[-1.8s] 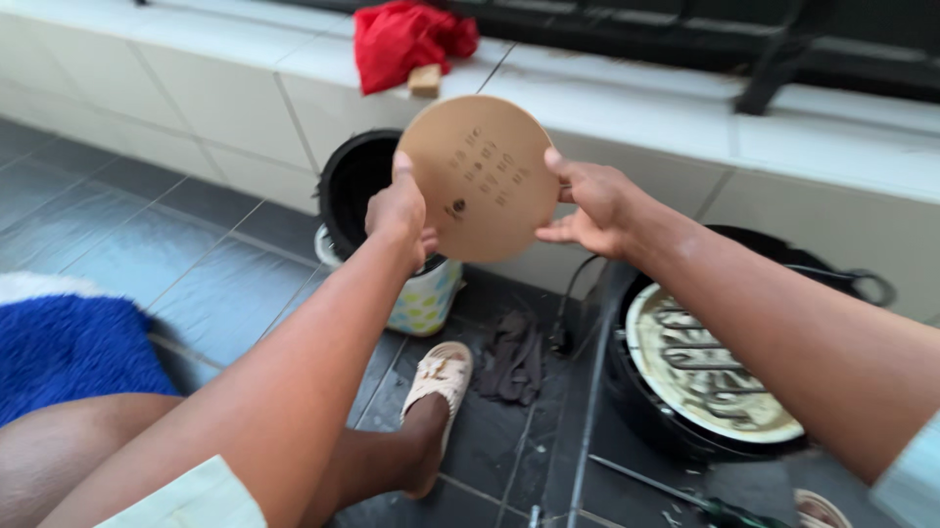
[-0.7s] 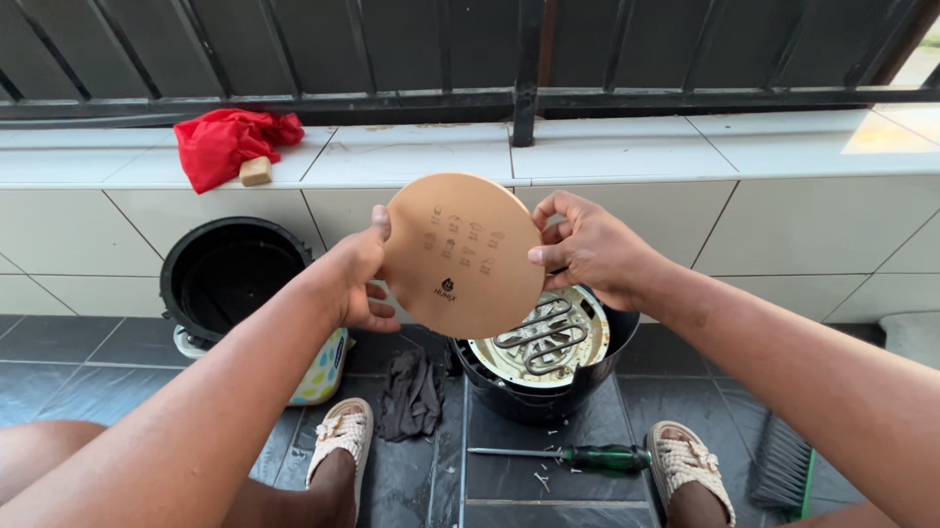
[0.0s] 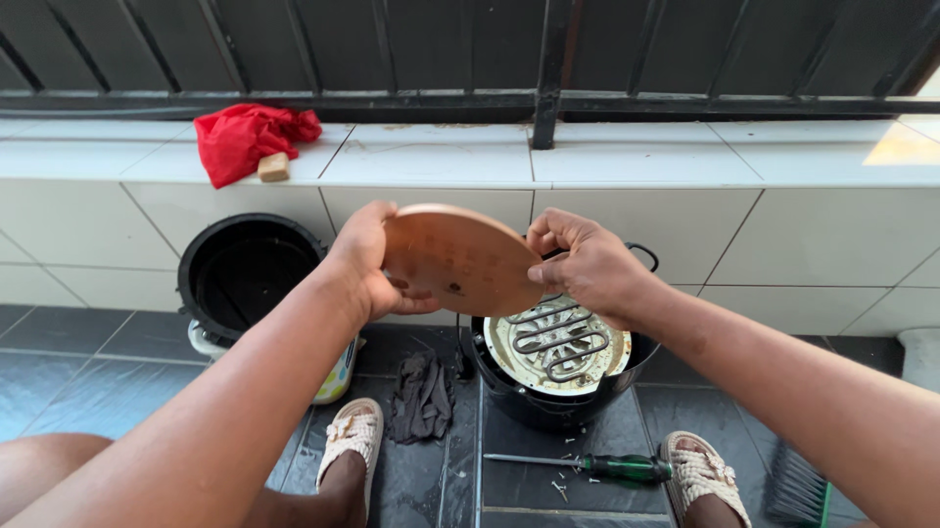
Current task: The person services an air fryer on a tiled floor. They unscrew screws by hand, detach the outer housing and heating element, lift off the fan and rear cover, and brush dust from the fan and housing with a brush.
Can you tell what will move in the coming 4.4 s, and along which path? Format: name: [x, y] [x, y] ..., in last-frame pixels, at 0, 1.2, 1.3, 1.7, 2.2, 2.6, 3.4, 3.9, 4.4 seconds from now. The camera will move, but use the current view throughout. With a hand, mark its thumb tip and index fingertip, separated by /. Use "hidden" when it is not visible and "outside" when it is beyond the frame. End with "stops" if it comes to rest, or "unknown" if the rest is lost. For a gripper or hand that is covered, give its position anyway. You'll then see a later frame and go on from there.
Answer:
round tan and white cover plate: [463, 261] [401, 304] [404, 292] [386, 271] [398, 299] [395, 277] [394, 266] [392, 370] [401, 365]
left hand: [393, 207]/[419, 233] [347, 268]/[349, 252] [347, 258]/[351, 243] [324, 258]/[332, 243] [332, 276]/[338, 265] [324, 254]/[333, 240] [342, 277]/[348, 259] [345, 363]/[350, 362] [345, 371]/[355, 366]
right hand: [532, 274]/[531, 257] [484, 272]/[481, 270] [489, 262]/[485, 261] [499, 254]/[498, 253] [500, 288]/[503, 288] [500, 270]/[502, 271] [508, 274]/[513, 265] [483, 385]/[516, 372] [505, 394]/[507, 372]

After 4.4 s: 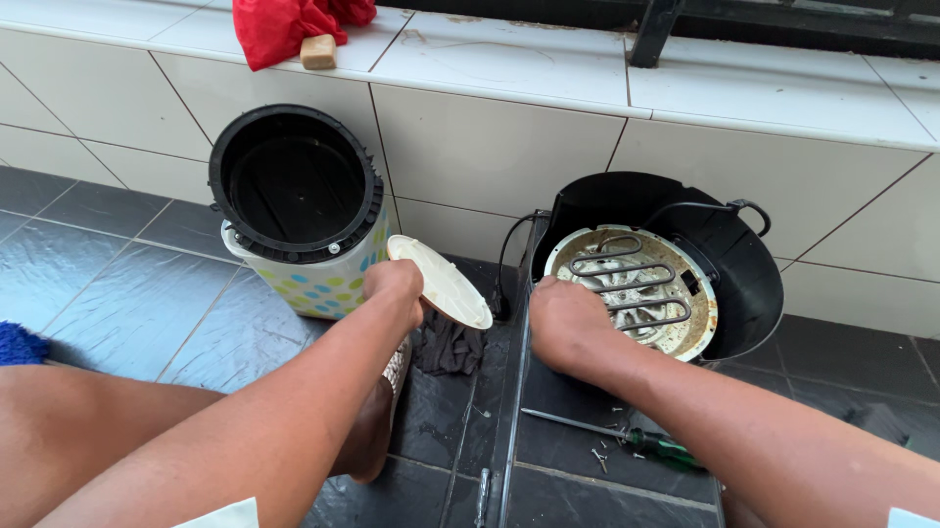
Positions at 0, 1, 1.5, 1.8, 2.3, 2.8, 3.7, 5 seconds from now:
round tan and white cover plate: [439, 282] [497, 245] [508, 221] [504, 218] [519, 200] [562, 211] [519, 241] [442, 324]
black air fryer body with heating element: [646, 286] [680, 252] [677, 252] [674, 250] [674, 253] [672, 255] [681, 254] [644, 247]
left hand: [383, 279]/[393, 276] [450, 218]/[456, 222] [467, 190]/[467, 195] [471, 184]/[468, 190] [476, 152]/[479, 163] [562, 167]/[550, 170] [454, 212]/[463, 214] [359, 242]/[346, 212]
right hand: [550, 326]/[555, 304] [680, 215]/[697, 220] [769, 182]/[744, 192] [771, 185]/[744, 192] [760, 182]/[741, 191] [751, 188]/[732, 195] [731, 189]/[721, 193] [592, 287]/[599, 251]

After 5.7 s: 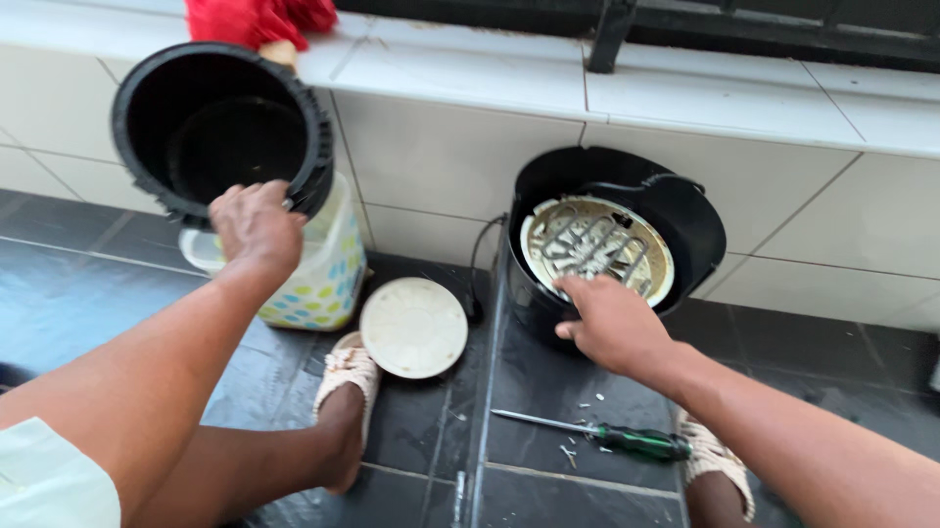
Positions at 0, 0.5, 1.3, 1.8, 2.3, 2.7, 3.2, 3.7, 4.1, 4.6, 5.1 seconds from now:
black air fryer body with heating element: [613, 246] [697, 291] stops
black plastic inner housing: [223, 135] [417, 81] [651, 39] [674, 34] [679, 41] [634, 36] [645, 18] [640, 45] [591, 41] [573, 36] [633, 35]
black power cord: [679, 180] [679, 180] [679, 180] [679, 180] [679, 180] [679, 180] [679, 180] [679, 180] [679, 180] [673, 199] [691, 219]
left hand: [303, 219]/[288, 193] [387, 75]/[384, 78] outside [606, 17]/[587, 49] [593, 25]/[579, 45] [540, 70]/[546, 71] [527, 69]/[536, 70] [515, 92]/[526, 93] [475, 85]/[486, 86] [462, 82]/[476, 82] [491, 100]/[509, 95]
right hand: [564, 332]/[563, 286] [548, 173]/[547, 177] [685, 89]/[666, 104] [725, 62]/[710, 78] [707, 136]/[698, 99] [751, 103]/[758, 78] [683, 270]/[683, 253] [674, 243]/[711, 211] [672, 237]/[685, 180] [672, 205]/[680, 203] [675, 230]/[683, 230]

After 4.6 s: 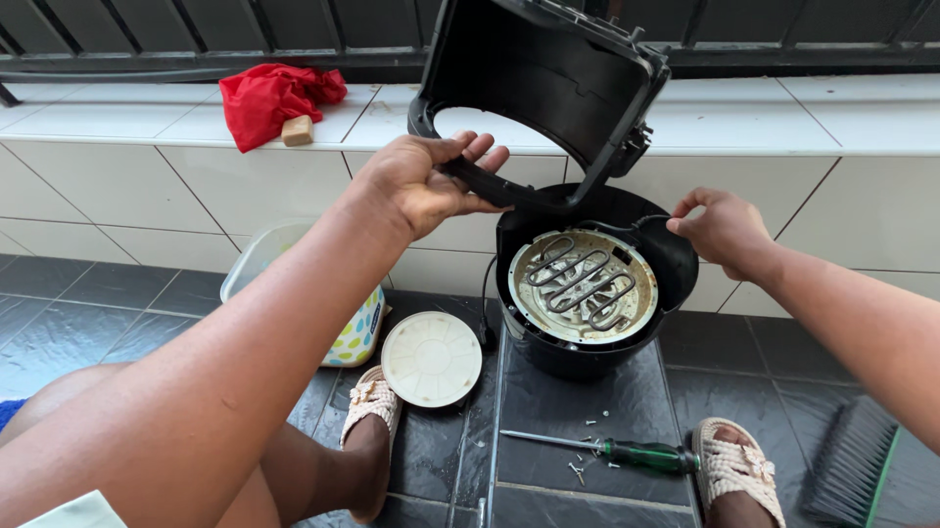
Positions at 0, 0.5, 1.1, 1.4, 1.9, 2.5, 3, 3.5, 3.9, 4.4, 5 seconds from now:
black plastic inner housing: [538, 95] [583, 91] [608, 77] [614, 87] [643, 118] [651, 158] [626, 191] [625, 213] [630, 205] [630, 214] [619, 221]
black power cord: [661, 219] [680, 235] [720, 211] [722, 234] [671, 192] hidden hidden hidden hidden hidden hidden
left hand: [458, 136]/[471, 134] [484, 149]/[501, 142] [502, 135]/[522, 132] [505, 151]/[526, 147] [522, 183]/[545, 175] [543, 205]/[560, 213] [540, 254]/[532, 276] [537, 269]/[537, 289] [532, 254]/[532, 270] [542, 264]/[540, 280] [538, 263]/[535, 287]
right hand: [669, 224]/[678, 221] [674, 247]/[684, 246] [712, 216]/[716, 219] [702, 176]/[690, 172] [714, 178]/[695, 195] [755, 124]/[683, 161] [707, 169]/[677, 189] [700, 179]/[678, 199] [716, 185]/[689, 204] [754, 128]/[667, 176] [715, 130]/[662, 192]

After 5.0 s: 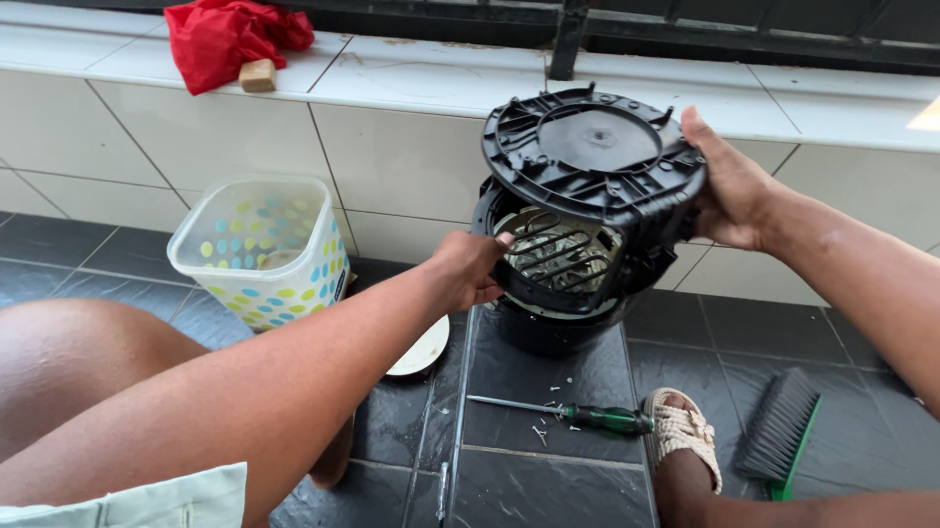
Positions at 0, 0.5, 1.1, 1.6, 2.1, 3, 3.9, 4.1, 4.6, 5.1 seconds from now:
black plastic inner housing: [592, 195] [564, 198] [566, 195] [542, 166] [552, 162] [557, 137] [519, 64] [513, 50] [488, 70] [499, 73]
black power cord: hidden [685, 209] [685, 245] [705, 218] [689, 282] stops
left hand: [510, 234]/[505, 258] [471, 237]/[502, 240] [459, 215]/[475, 222] [470, 208]/[496, 209] [497, 203]/[516, 215] [444, 32]/[459, 127] [402, 19]/[454, 44] [386, 25]/[441, 42] [385, 95]/[446, 122] [427, 84]/[480, 133]
right hand: [690, 107]/[634, 168] [671, 228]/[659, 241] [671, 266]/[664, 275] [650, 248]/[663, 246] [657, 267]/[650, 269] [691, 139]/[670, 132] [670, 92]/[593, 95] [655, 101]/[584, 52] [663, 45]/[672, 68] [702, 27]/[679, 49]

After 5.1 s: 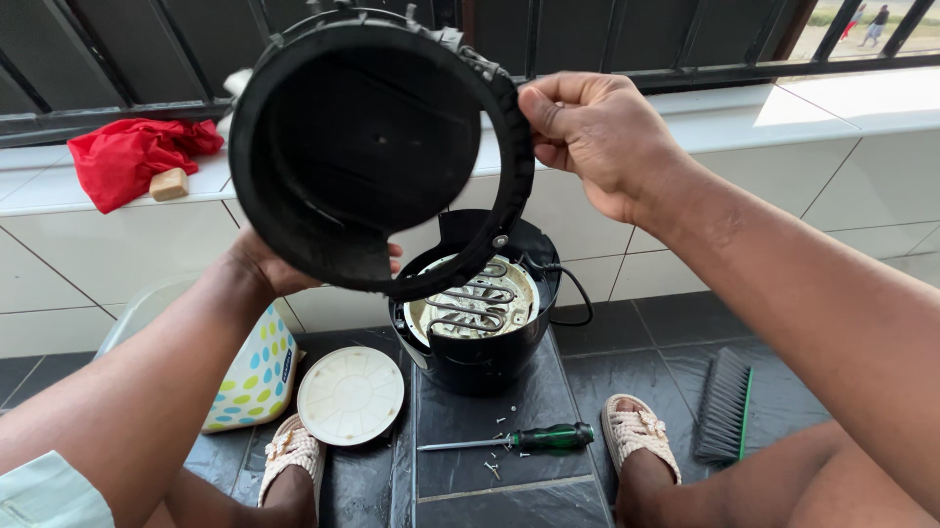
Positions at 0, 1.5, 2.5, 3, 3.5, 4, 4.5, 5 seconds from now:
black plastic inner housing: [378, 151] [466, 142] [489, 151] [469, 149] [450, 149] [433, 164] [410, 173] [431, 229]
black power cord: [583, 296] [583, 296] [583, 296] [583, 296] [583, 296] [583, 296] [593, 250] [573, 266]
left hand: [321, 169]/[381, 201] [347, 130]/[389, 186] [387, 214]/[385, 121] [351, 147]/[360, 115] [355, 161]/[357, 123] [334, 165]/[360, 175] [326, 173]/[343, 178] [366, 218]/[371, 231]
right hand: [522, 93]/[513, 110] [589, 147]/[568, 160] [602, 142]/[580, 133] [580, 133]/[560, 137] [564, 131]/[531, 124] [563, 200]/[564, 198] [580, 244]/[576, 246] [553, 235]/[548, 247]

